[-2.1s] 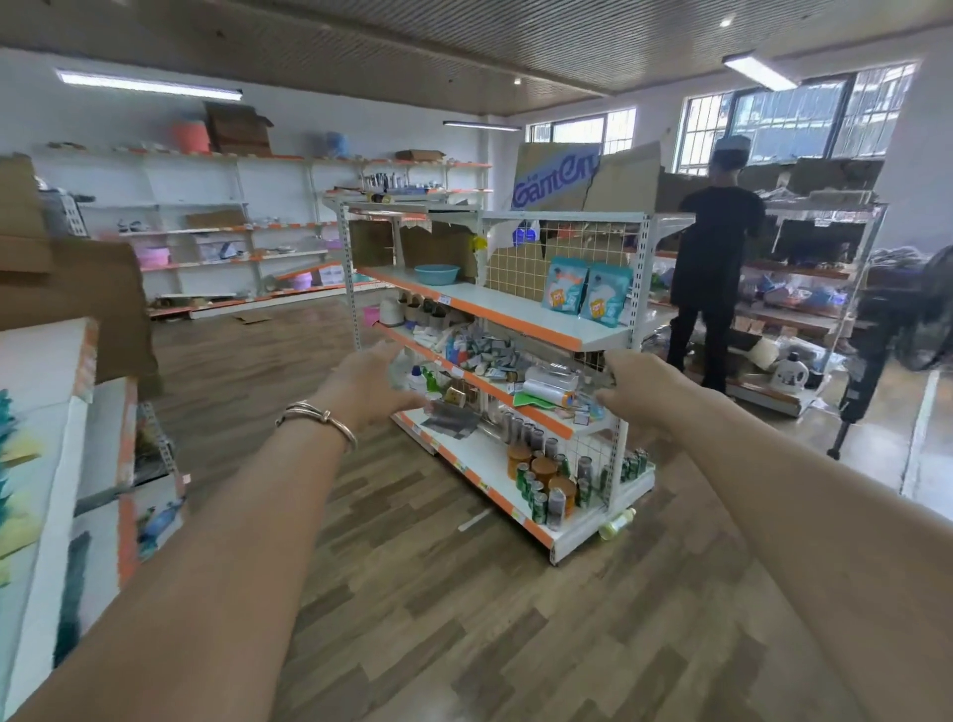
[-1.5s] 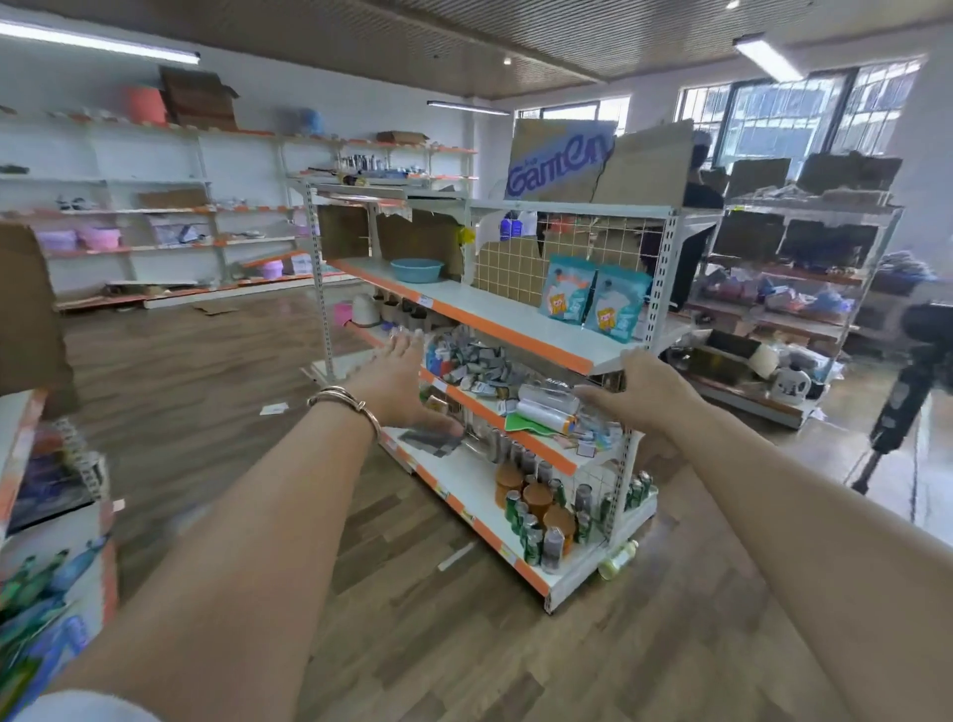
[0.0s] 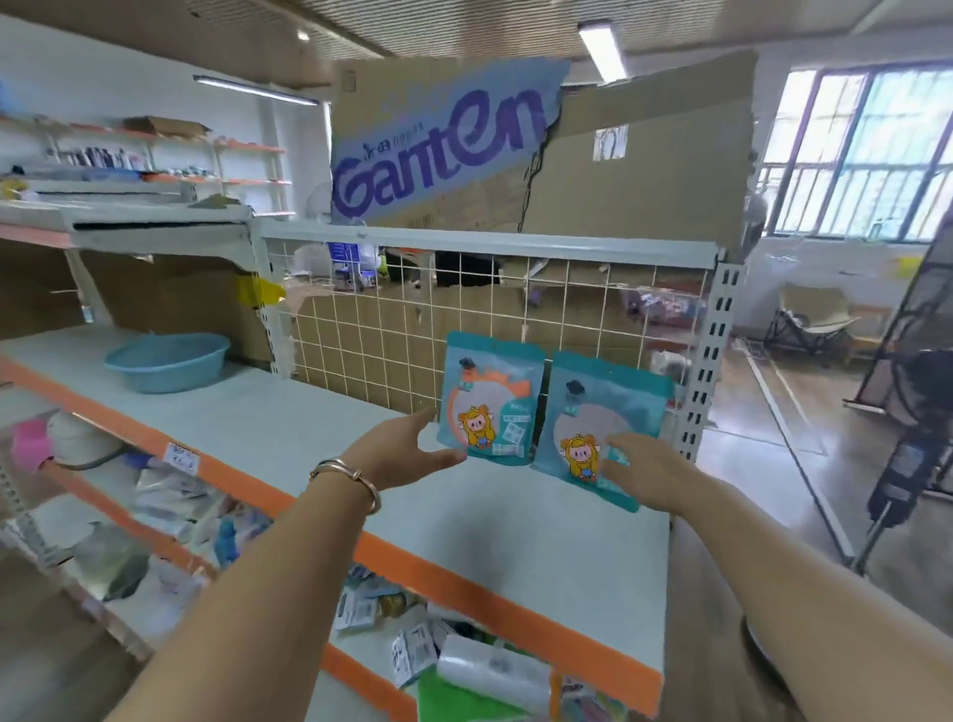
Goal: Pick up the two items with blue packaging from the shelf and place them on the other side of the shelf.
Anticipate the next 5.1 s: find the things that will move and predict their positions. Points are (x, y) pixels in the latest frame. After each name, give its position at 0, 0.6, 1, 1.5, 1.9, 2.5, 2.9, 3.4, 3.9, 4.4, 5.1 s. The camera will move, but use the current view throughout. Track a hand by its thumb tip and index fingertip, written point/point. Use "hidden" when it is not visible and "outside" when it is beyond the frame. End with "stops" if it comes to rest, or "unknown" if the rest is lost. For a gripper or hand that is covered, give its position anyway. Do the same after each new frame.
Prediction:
blue packet with orange-rimmed mirror: (490, 399) (489, 398) (491, 404) (448, 404) (200, 415) hidden hidden hidden hidden hidden hidden
blue packet with grey-rimmed mirror: (600, 429) (603, 432) (599, 432) (555, 428) (357, 408) outside outside hidden hidden hidden hidden
left hand: (467, 449)/(438, 404) (446, 404)/(443, 400) (455, 408)/(458, 401) (417, 407)/(420, 405) (148, 451)/(154, 456) unknown
right hand: (599, 459)/(601, 436) (623, 456)/(632, 458) (624, 454)/(621, 450) (582, 438)/(580, 437) (395, 407)/(386, 401) outside outside unknown

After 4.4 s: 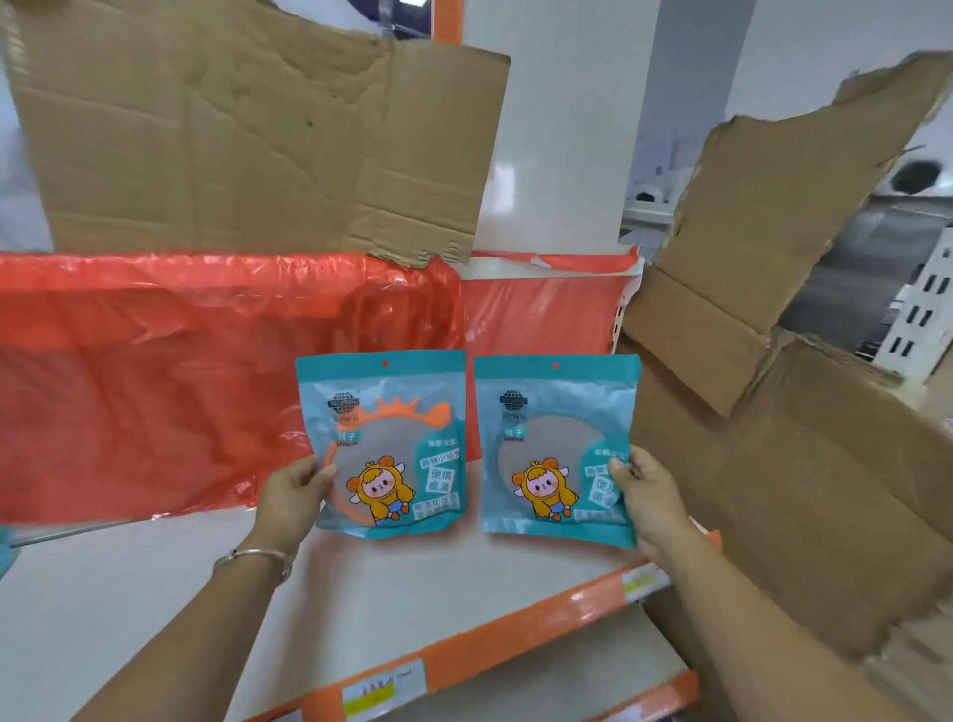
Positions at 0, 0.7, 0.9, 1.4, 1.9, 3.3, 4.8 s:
blue packet with orange-rimmed mirror: (384, 442) (418, 431) (432, 434) (429, 427) (458, 421) (456, 415) hidden
blue packet with grey-rimmed mirror: (557, 448) (558, 401) (557, 405) (555, 401) (562, 395) (562, 395) hidden
left hand: (333, 466)/(343, 474) (384, 459)/(393, 464) (398, 457)/(407, 457) (401, 453)/(411, 447) (421, 439)/(428, 439) (408, 439)/(391, 437) unknown
right hand: (610, 463)/(597, 454) (594, 405)/(584, 399) (590, 408)/(582, 403) (584, 405)/(588, 401) (501, 436)/(493, 440) (504, 439)/(509, 422) outside

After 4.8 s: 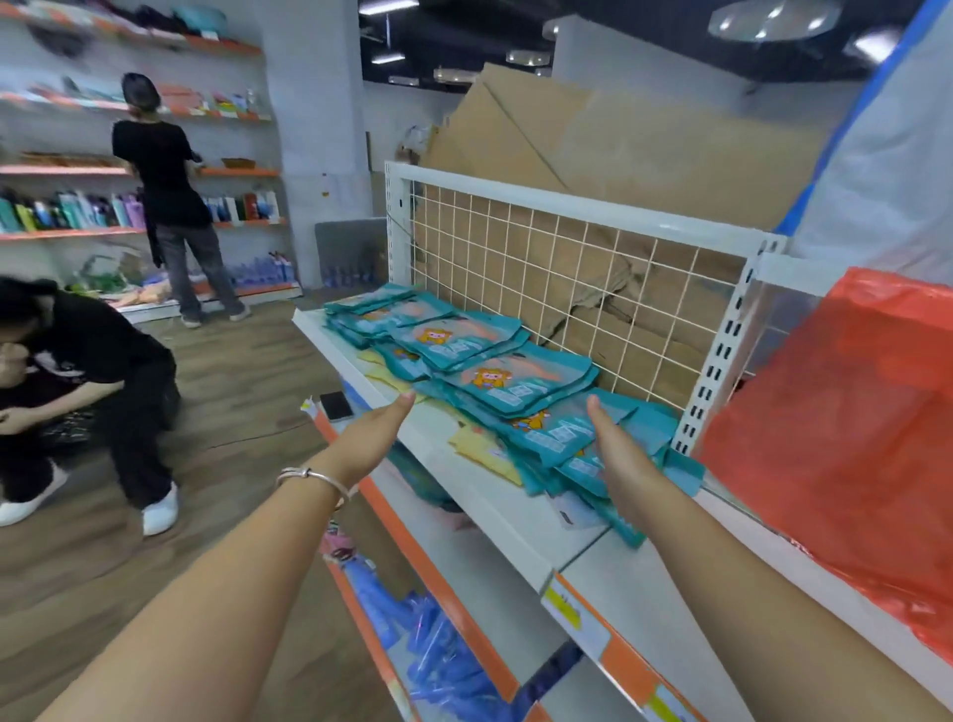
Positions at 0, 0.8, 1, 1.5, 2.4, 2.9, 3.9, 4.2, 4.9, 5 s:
blue packet with orange-rimmed mirror: (369, 301) (369, 301) (369, 301) (369, 301) (369, 300) (373, 304) (385, 267) (417, 262) (551, 360) (580, 381)
blue packet with orange-rimmed mirror: (395, 316) (395, 316) (395, 316) (395, 316) (395, 316) (385, 316) (433, 298) (455, 313) (546, 529) (585, 589)
left hand: (415, 386)/(419, 403) (421, 275)/(422, 297) (410, 269)/(416, 289) (388, 253)/(394, 276) (350, 298)/(342, 295) (350, 300)/(356, 307) (362, 270)/(365, 275) (395, 268)/(396, 267) (500, 348)/(521, 350) (522, 364)/(544, 369)
right hand: (589, 395)/(578, 410) (516, 287)/(509, 320) (492, 275)/(497, 310) (457, 269)/(464, 302) (418, 311)/(416, 316) (380, 306)/(382, 307) (430, 284)/(444, 293) (444, 310)/(451, 319) (508, 598)/(526, 584) (548, 697)/(570, 673)

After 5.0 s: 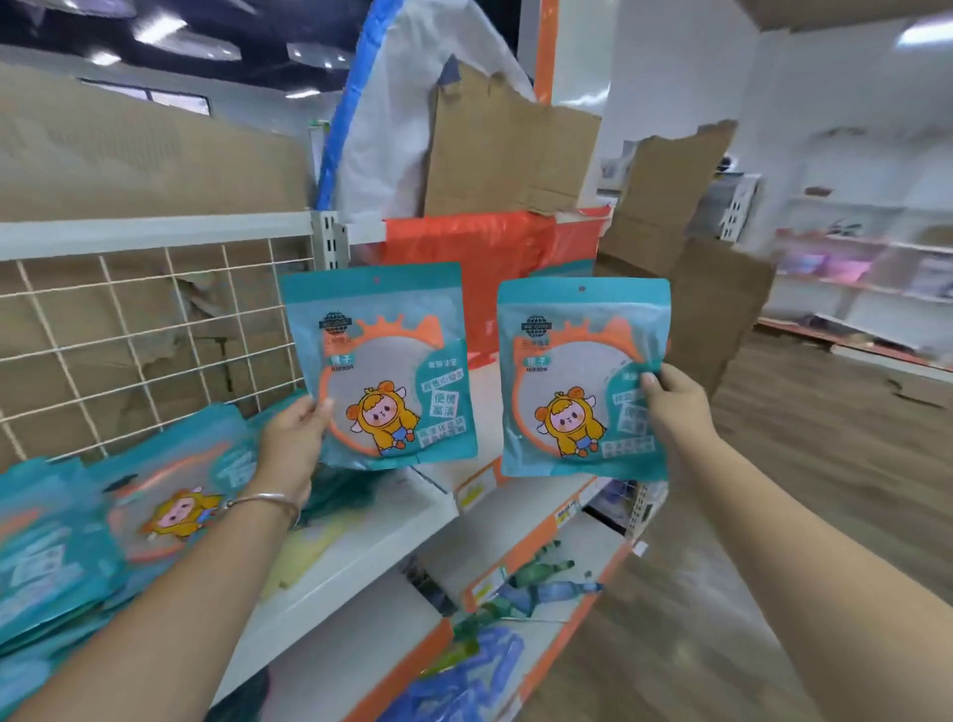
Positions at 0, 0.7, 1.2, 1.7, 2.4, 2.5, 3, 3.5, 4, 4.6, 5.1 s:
blue packet with orange-rimmed mirror: (381, 368) (520, 314) (544, 306) (557, 308) (545, 303) (544, 306) (544, 312) (541, 313) (545, 310) (538, 310) (535, 311)
blue packet with orange-rimmed mirror: (584, 378) (642, 323) (652, 309) (635, 302) (593, 297) (588, 299) (574, 305) (574, 304) (583, 294) stops
left hand: (332, 402)/(338, 392) (486, 331)/(490, 341) (518, 321)/(525, 322) (545, 323)/(550, 325) (539, 316)/(541, 316) (538, 318)/(538, 316) (539, 318)/(531, 319) (530, 317)/(517, 317) (529, 312)/(525, 308) (520, 308)/(529, 303) (518, 313)/(505, 312)
right hand: (648, 374)/(630, 377) (685, 323)/(671, 324) (688, 303)/(677, 305) (665, 294)/(657, 296) (616, 286)/(611, 288) (610, 288)/(604, 290) (592, 298)/(589, 297) (592, 302)/(589, 292) (584, 298)/(577, 301) (554, 305)/(552, 310) (589, 302)/(586, 299)

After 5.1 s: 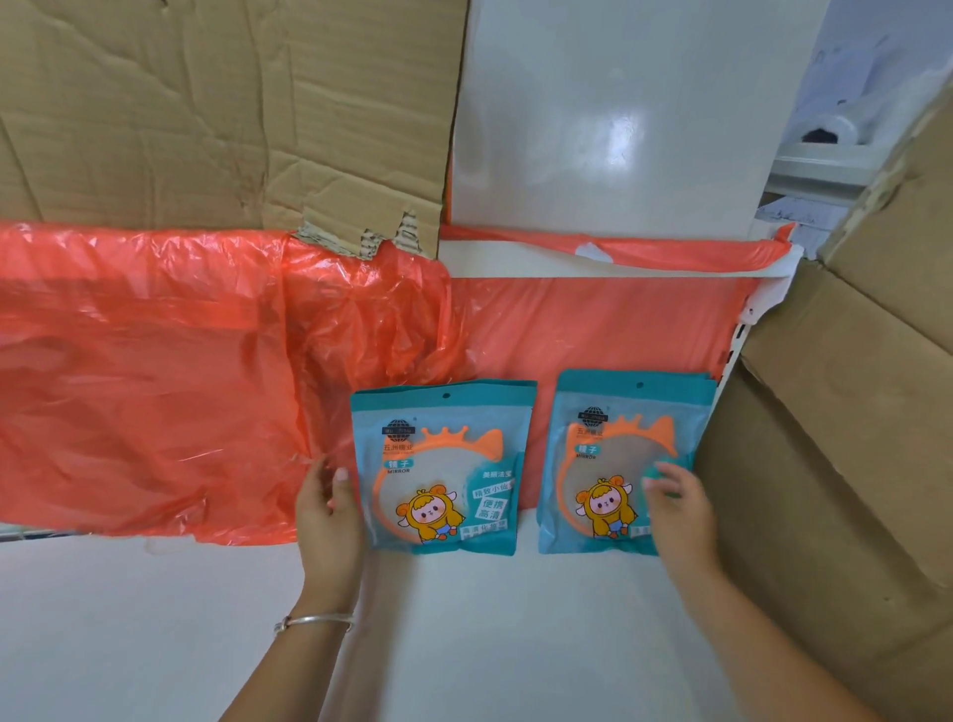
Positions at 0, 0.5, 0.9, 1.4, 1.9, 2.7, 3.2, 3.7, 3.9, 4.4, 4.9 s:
blue packet with orange-rimmed mirror: (621, 463) (623, 460) (616, 451) (624, 448) (620, 452) (643, 452) (594, 497) hidden hidden hidden hidden
left hand: (339, 472)/(331, 453) (569, 559)/(557, 508) (572, 532)/(545, 488) (596, 543)/(559, 497) (595, 534)/(550, 489) (553, 546)/(523, 514) (96, 702)/(29, 676) unknown
right hand: (647, 483)/(652, 468) (650, 483)/(658, 464) (641, 476)/(656, 462) (645, 464)/(659, 454) (656, 444)/(674, 428) (621, 508)/(619, 488) (169, 658)/(200, 592) outside outside outside outside

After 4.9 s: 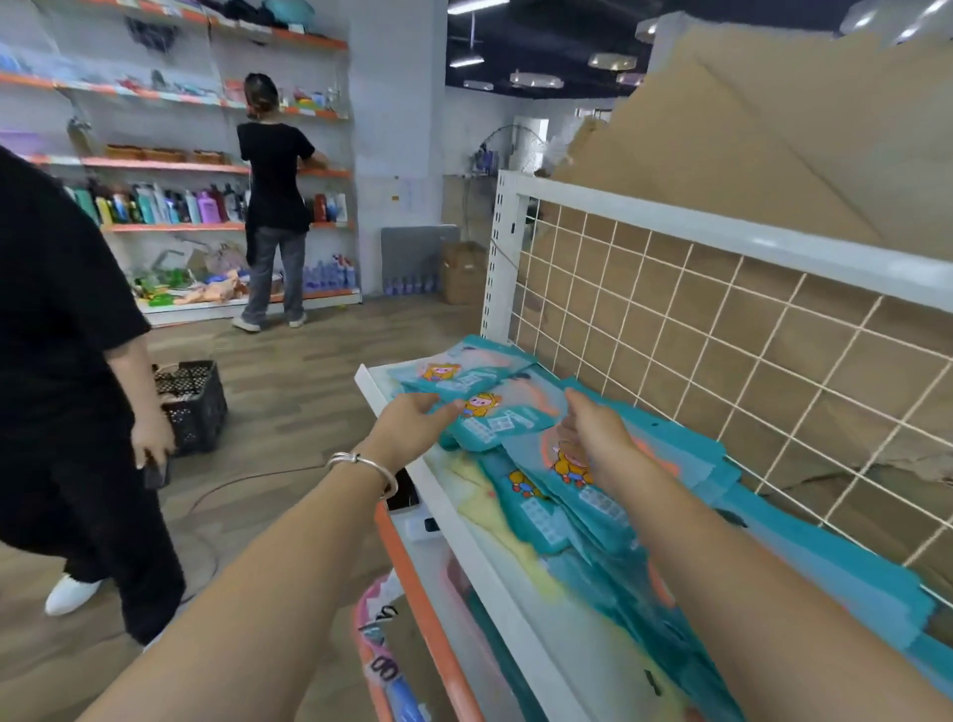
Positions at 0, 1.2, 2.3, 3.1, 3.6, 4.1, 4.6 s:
blue packet with orange-rimmed mirror: (465, 365) (466, 372) (595, 355) hidden hidden hidden hidden
blue packet with orange-rimmed mirror: (506, 408) (506, 410) (697, 447) hidden hidden hidden hidden
left hand: (463, 399)/(439, 395) (436, 372)/(431, 373) (548, 335)/(558, 340) outside unknown
right hand: (565, 392)/(551, 414) (524, 400)/(528, 402) (783, 493)/(734, 501) unknown

